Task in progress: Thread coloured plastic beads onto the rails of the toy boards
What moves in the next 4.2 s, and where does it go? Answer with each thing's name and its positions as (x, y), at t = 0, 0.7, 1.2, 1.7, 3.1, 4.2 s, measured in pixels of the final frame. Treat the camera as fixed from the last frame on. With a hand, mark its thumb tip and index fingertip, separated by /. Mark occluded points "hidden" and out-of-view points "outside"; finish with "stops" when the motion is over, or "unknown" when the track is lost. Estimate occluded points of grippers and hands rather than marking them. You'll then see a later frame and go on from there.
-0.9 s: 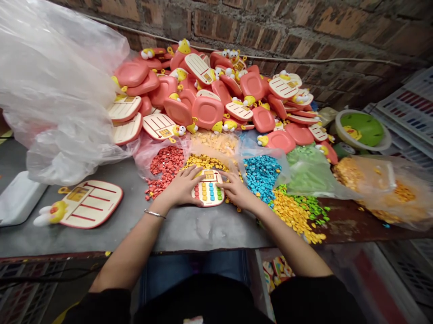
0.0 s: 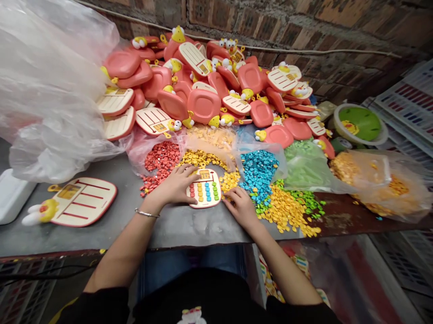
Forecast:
yellow bead: (223, 198) (222, 213) (221, 215) (221, 213) (213, 169) hidden
left hand: (195, 202)/(201, 179) (194, 201)/(202, 179) (194, 202)/(201, 178) (194, 203)/(201, 178) (196, 210)/(202, 178) (200, 174)/(203, 162)
right hand: (224, 199)/(222, 197) (225, 211)/(227, 212) (221, 215)/(220, 214) (223, 212)/(220, 211) (212, 174)/(215, 174) (207, 179)/(204, 173)

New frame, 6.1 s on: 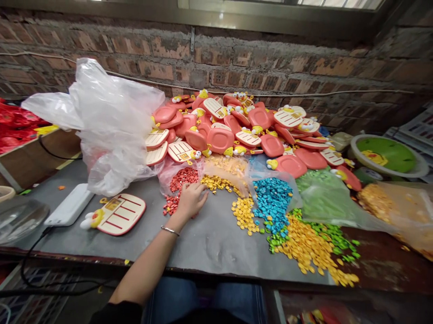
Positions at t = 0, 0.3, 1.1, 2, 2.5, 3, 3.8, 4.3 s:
cream and red rabbit toy board: (248, 138) (248, 138) (243, 148) (216, 227) (216, 227) (216, 227) (220, 226) (219, 227)
handful of red beads: hidden hidden hidden hidden (188, 178) (184, 176) (227, 190) (225, 198)
left hand: (207, 192)/(208, 190) (208, 194)/(209, 192) (203, 190)/(203, 189) (171, 174)/(177, 173) (175, 177)/(180, 175) (176, 177)/(181, 175) (206, 211)/(205, 205) (206, 214)/(210, 204)

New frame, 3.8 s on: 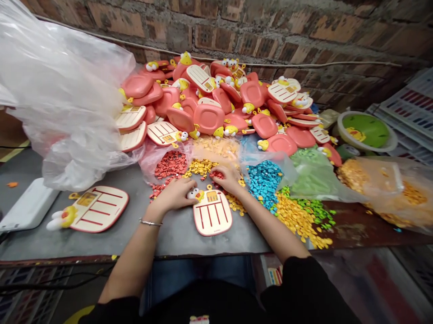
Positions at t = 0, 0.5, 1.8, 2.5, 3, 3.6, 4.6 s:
red bead: hidden hidden hidden (277, 227) (260, 205) (236, 197) (200, 204)
left hand: (197, 198)/(196, 191) (197, 201)/(201, 190) (199, 200)/(202, 191) (200, 204)/(202, 192) (199, 203)/(202, 192) (202, 226)/(208, 193) (204, 229)/(209, 193)
right hand: (212, 177)/(209, 174) (214, 174)/(212, 175) (226, 185)/(222, 185) (285, 225)/(278, 228) (263, 203)/(262, 206) (235, 197)/(234, 196) (200, 206)/(199, 205)

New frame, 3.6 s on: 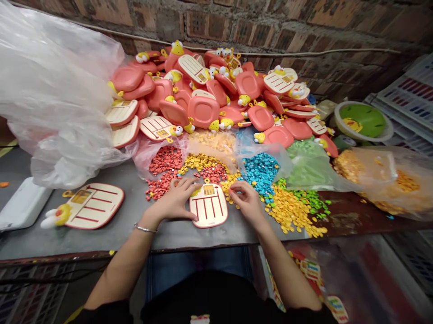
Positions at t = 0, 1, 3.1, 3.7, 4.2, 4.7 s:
handful of green beads: hidden hidden (295, 208) (248, 201) (252, 194) (252, 194)
red bead: (231, 190) (196, 198) (197, 217) stops
right hand: (231, 190)/(230, 189) (197, 200)/(195, 199) (295, 195)/(294, 196) (248, 193)/(245, 189) (228, 176)/(224, 177) (216, 185)/(213, 190)

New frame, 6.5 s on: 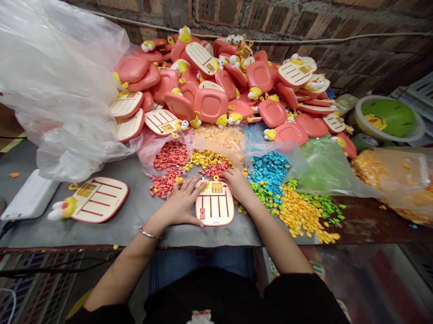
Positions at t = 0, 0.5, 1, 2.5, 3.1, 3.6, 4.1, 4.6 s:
red bead: hidden (224, 184) (203, 195) (202, 206) stops
red bead: hidden hidden hidden (224, 185) (222, 194) (202, 200) stops
right hand: (222, 178)/(219, 179) (224, 186)/(221, 188) (206, 197)/(204, 192) (227, 184)/(223, 185) (221, 194)/(220, 198) (219, 182)/(215, 180) (213, 156)/(207, 156) (227, 177)/(225, 175)

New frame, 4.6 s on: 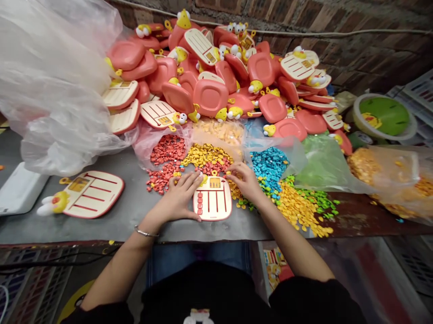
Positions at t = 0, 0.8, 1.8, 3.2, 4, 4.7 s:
yellow bead: (228, 174) (208, 190) (209, 212) stops
yellow bead: hidden hidden (225, 179) (209, 205) stops
left hand: (203, 221)/(204, 176) (205, 219)/(205, 177) (203, 221)/(204, 178) (204, 221)/(204, 177) (204, 221)/(204, 178) (203, 218)/(210, 195)
right hand: (226, 173)/(223, 170) (212, 192)/(207, 195) (229, 181)/(225, 182) (221, 161)/(218, 163) (210, 192)/(210, 196) (219, 169)/(215, 170)

